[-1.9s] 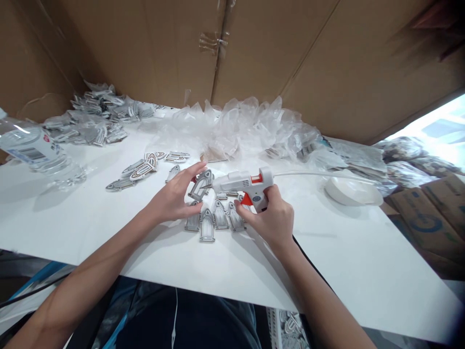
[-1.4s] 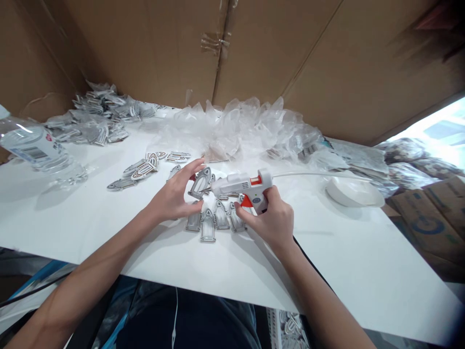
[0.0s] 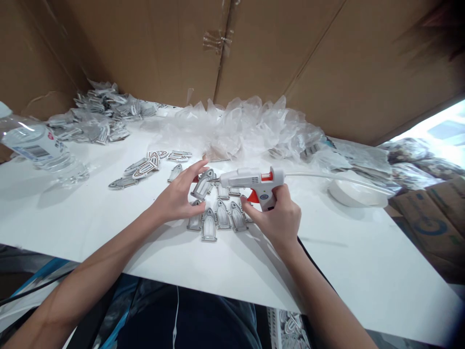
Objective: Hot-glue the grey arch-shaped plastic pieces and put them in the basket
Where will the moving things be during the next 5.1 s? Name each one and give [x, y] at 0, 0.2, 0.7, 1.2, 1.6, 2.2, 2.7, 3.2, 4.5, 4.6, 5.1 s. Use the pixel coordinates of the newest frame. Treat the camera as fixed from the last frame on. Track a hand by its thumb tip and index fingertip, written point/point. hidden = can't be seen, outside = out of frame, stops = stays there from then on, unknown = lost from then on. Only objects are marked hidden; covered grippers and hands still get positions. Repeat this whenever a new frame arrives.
white hot glue gun with red trigger: [257, 182] [257, 182] [253, 185] [248, 186] [254, 184] [248, 186] [253, 183] stops
grey arch-shaped plastic piece: [204, 184] [204, 185] [198, 177] [199, 176] [200, 179] [200, 179] [201, 180] [203, 184] stops
left hand: [203, 201]/[211, 161] [204, 201]/[210, 161] [201, 194]/[201, 154] [201, 193]/[201, 155] [202, 195]/[203, 155] [202, 195]/[204, 155] [202, 196]/[205, 156] [205, 200]/[203, 161] stops

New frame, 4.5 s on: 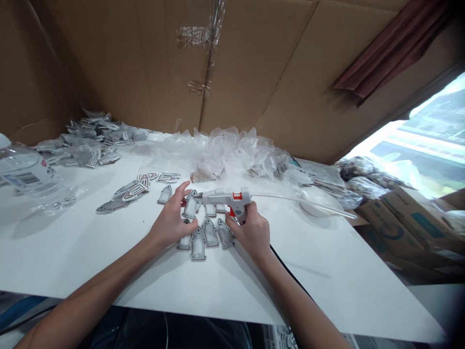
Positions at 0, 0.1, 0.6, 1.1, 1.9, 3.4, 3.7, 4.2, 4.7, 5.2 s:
white hot glue gun with red trigger: [232, 200] [232, 200] [232, 199] [233, 199] [240, 196] [254, 189] [246, 190] [244, 193] [236, 196] [224, 202]
grey arch-shaped plastic piece: [191, 205] [191, 205] [191, 204] [189, 202] [180, 198] hidden [186, 197] stops
grey arch-shaped plastic piece: [198, 203] [198, 203] [198, 203] [198, 203] [198, 203] [193, 205] [184, 211] [178, 217] [181, 212] [184, 222]
left hand: [196, 219]/[190, 183] [196, 219]/[190, 182] [195, 219]/[190, 183] [192, 216]/[190, 182] [182, 208]/[178, 180] [195, 217]/[195, 179] [189, 220]/[183, 189] [186, 227]/[177, 192] [187, 225]/[181, 184] [188, 234]/[185, 188]
right hand: [230, 212]/[242, 210] [229, 212]/[242, 210] [228, 211]/[243, 210] [230, 212]/[244, 210] [232, 209]/[247, 208] [241, 203]/[256, 201] [236, 206]/[252, 204] [233, 207]/[249, 206] [229, 211]/[244, 208] [224, 219]/[236, 213]

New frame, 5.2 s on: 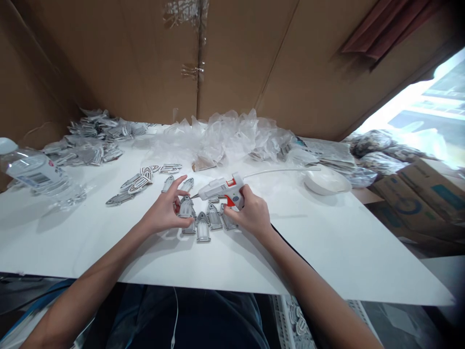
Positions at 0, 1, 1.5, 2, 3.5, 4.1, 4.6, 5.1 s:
white hot glue gun with red trigger: [226, 187] [221, 190] [222, 189] [224, 188] [226, 187] [226, 187] [220, 192] [219, 193]
grey arch-shaped plastic piece: [186, 207] [187, 210] [186, 209] [184, 202] stops

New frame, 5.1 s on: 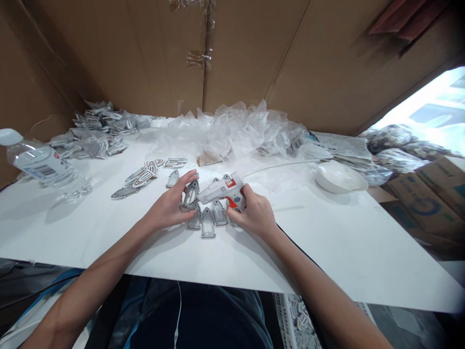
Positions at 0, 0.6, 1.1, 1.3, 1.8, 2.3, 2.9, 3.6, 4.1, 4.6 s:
white hot glue gun with red trigger: [225, 189] [226, 189] [225, 189] [225, 189] [226, 189] [226, 189] [226, 189] [226, 188] [226, 189] [237, 181]

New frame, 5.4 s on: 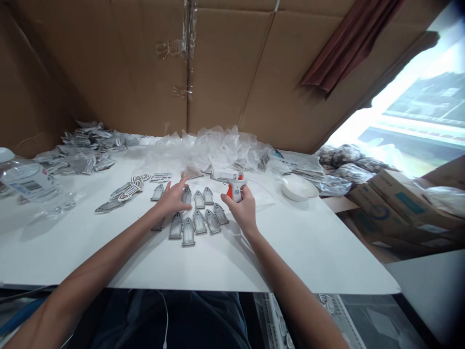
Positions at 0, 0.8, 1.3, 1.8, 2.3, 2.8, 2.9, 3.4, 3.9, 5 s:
white hot glue gun with red trigger: [232, 179] [229, 175] [229, 177] [230, 186] [229, 187] [228, 188] [228, 188] stops
left hand: [192, 207]/[189, 178] [200, 211]/[201, 185] [200, 211]/[202, 192] [197, 213]/[200, 202] [196, 211]/[197, 202] [193, 210]/[191, 200] [193, 211]/[191, 200] [192, 209]/[196, 201] [193, 211]/[193, 195] [195, 208]/[192, 186]

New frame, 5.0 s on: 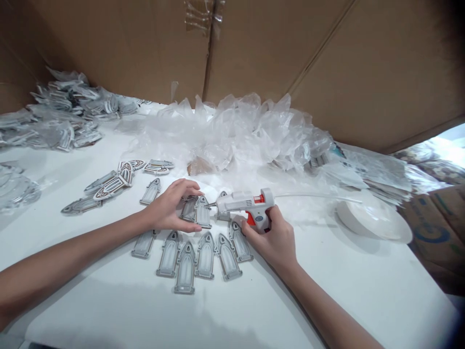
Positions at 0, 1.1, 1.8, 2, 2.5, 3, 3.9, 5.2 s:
grey arch-shaped plastic piece: [203, 212] [202, 215] [202, 216] [202, 216] [202, 215] [200, 201] stops
left hand: [199, 229]/[199, 192] [199, 234]/[202, 196] [199, 234]/[204, 195] [199, 235]/[204, 195] [198, 235]/[203, 194] [198, 219]/[197, 190] stops

